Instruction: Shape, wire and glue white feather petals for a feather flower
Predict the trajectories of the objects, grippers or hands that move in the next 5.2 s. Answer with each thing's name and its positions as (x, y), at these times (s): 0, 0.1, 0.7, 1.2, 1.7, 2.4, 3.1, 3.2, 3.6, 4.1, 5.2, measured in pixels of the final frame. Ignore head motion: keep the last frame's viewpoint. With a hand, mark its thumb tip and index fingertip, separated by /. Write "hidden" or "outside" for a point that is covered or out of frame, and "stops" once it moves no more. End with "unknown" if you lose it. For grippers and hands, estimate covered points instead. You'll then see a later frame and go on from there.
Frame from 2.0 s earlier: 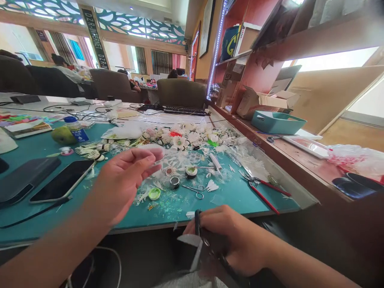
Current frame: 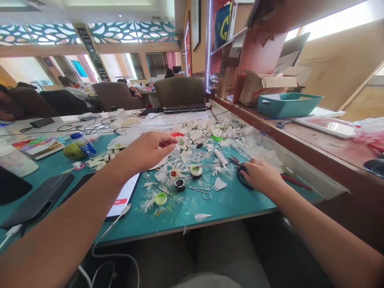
left hand: (174, 147)/(178, 145) (182, 145)/(183, 144) (222, 146)/(220, 144) (224, 146)/(222, 143) (225, 148)/(223, 144) (232, 145)/(230, 142) (224, 137)/(223, 136) (222, 136)/(221, 136) (234, 140)/(234, 139) (251, 147)/(251, 145) (227, 203)/(223, 206)
right hand: (242, 175)/(244, 170) (243, 175)/(246, 171) (241, 170)/(244, 170) (241, 169)/(243, 168) (239, 170)/(243, 167) (238, 169)/(242, 167) (238, 170)/(241, 166) (238, 170)/(241, 166) (234, 160)/(237, 151) (237, 148)/(236, 148) (242, 157)/(243, 148)

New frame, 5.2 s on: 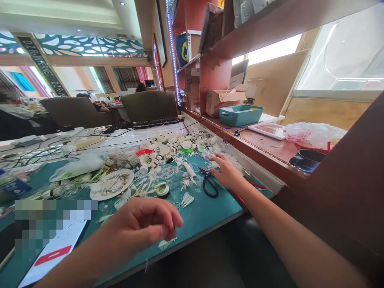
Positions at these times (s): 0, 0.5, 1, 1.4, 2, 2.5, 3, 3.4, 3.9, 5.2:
red-handled pliers: (246, 190) (246, 190) (246, 190) (246, 190) (246, 190) (240, 181) (242, 167) (206, 210) (201, 269) outside
trimmed white feather petal: (166, 243) (166, 243) (166, 243) (166, 243) (166, 243) (166, 243) (166, 243) (166, 243) (166, 243) outside
right hand: (208, 168)/(208, 160) (199, 183)/(197, 178) (179, 198)/(178, 194) (192, 192)/(193, 186) (229, 164)/(231, 160) (233, 184)/(233, 179) (236, 172)/(242, 165) (210, 209)/(198, 195) (183, 241)/(183, 231) outside

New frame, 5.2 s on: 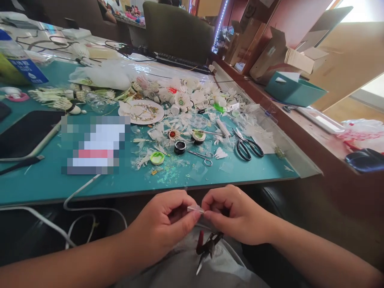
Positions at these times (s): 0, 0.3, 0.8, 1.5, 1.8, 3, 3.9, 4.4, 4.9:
red-handled pliers: (207, 246) (207, 246) (207, 246) (207, 246) (207, 246) (200, 203) hidden hidden hidden
trimmed white feather petal: (196, 209) (193, 207) (191, 208) (188, 209) (188, 209) (169, 171) (162, 164) (164, 164) (166, 162)
left hand: (197, 212)/(196, 222) (194, 208)/(194, 221) (190, 204)/(196, 214) (197, 211)/(198, 220) (196, 211)/(199, 219) (175, 178)/(177, 187) (167, 167)/(169, 177) (170, 166)/(171, 177) (172, 165)/(174, 175)
right hand: (203, 217)/(206, 221) (199, 219)/(204, 224) (197, 216)/(200, 221) (196, 216)/(197, 222) (195, 216)/(198, 222) (197, 201)/(188, 223) unknown

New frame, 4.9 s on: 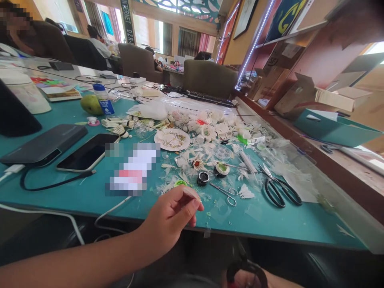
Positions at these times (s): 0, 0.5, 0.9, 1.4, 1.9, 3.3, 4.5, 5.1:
red-handled pliers: hidden (242, 190) (230, 189) (225, 187) (224, 188) (224, 189) (237, 200) (228, 197)
trimmed white feather petal: (191, 194) (189, 176) (192, 174) (195, 177) (195, 178) (197, 180) (199, 180) (202, 185)
left hand: (198, 199)/(199, 211) (197, 179)/(200, 186) (198, 177)/(202, 183) (200, 181)/(205, 185) (200, 179)/(203, 189) (199, 180)/(201, 190) (201, 184)/(209, 185) (204, 188)/(213, 188)

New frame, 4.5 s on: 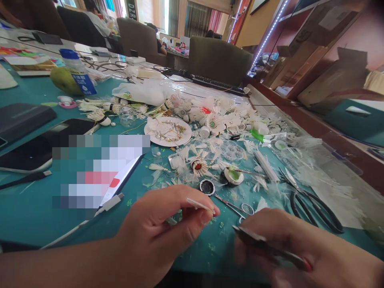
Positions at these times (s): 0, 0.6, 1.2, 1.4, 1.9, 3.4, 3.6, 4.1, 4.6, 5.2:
red-handled pliers: (264, 246) (250, 241) (251, 241) (250, 240) (248, 235) (286, 229) (302, 236) (267, 217) (252, 219) (248, 221)
trimmed white feather petal: (199, 205) (204, 216) (205, 218) (204, 219) (201, 223) (214, 218) (213, 218) (204, 214) stops
thin gold wire: hidden hidden hidden hidden hidden (231, 224) (231, 224) (221, 220) stops
left hand: (202, 211)/(218, 221) (208, 220)/(226, 231) (209, 221)/(233, 233) (208, 223)/(230, 233) (202, 226)/(221, 228) (224, 222)/(232, 244) (224, 225)/(229, 246) (211, 220)/(222, 233) (207, 221)/(218, 234) (208, 220)/(218, 236)
right hand: (252, 281)/(243, 261) (263, 277)/outside outside/(278, 284) (242, 272)/(268, 271) (232, 240)/(260, 255) (230, 229)/(241, 229) (237, 229)/(249, 231) (249, 221)/(245, 214) (258, 224)/(253, 221) (251, 229)/(252, 230)

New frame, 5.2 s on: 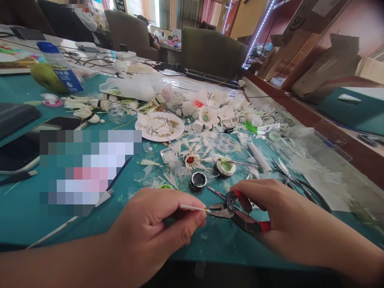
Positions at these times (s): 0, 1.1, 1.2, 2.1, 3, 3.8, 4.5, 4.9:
red-handled pliers: (239, 210) (237, 210) (236, 208) (248, 224) (242, 224) (237, 221) (235, 216) (236, 213)
trimmed white feather petal: (192, 208) (191, 205) (191, 203) (199, 211) (194, 204) (189, 203) (190, 195) (190, 188)
thin gold wire: (208, 211) (205, 207) (205, 205) (203, 252) (224, 248) (206, 223) hidden hidden
left hand: (196, 210)/(206, 226) (197, 209)/(204, 220) (197, 209)/(204, 218) (210, 223)/(215, 240) (201, 215)/(215, 221) (201, 220)/(221, 211) (201, 211)/(211, 214) (188, 202)/(191, 227)
right hand: (242, 218)/(242, 218) (252, 221)/(251, 220) (253, 221)/(250, 218) (255, 243)/(260, 241) (232, 237)/(242, 240) (229, 236)/(245, 241) (230, 231)/(246, 232) (231, 226)/(242, 229)

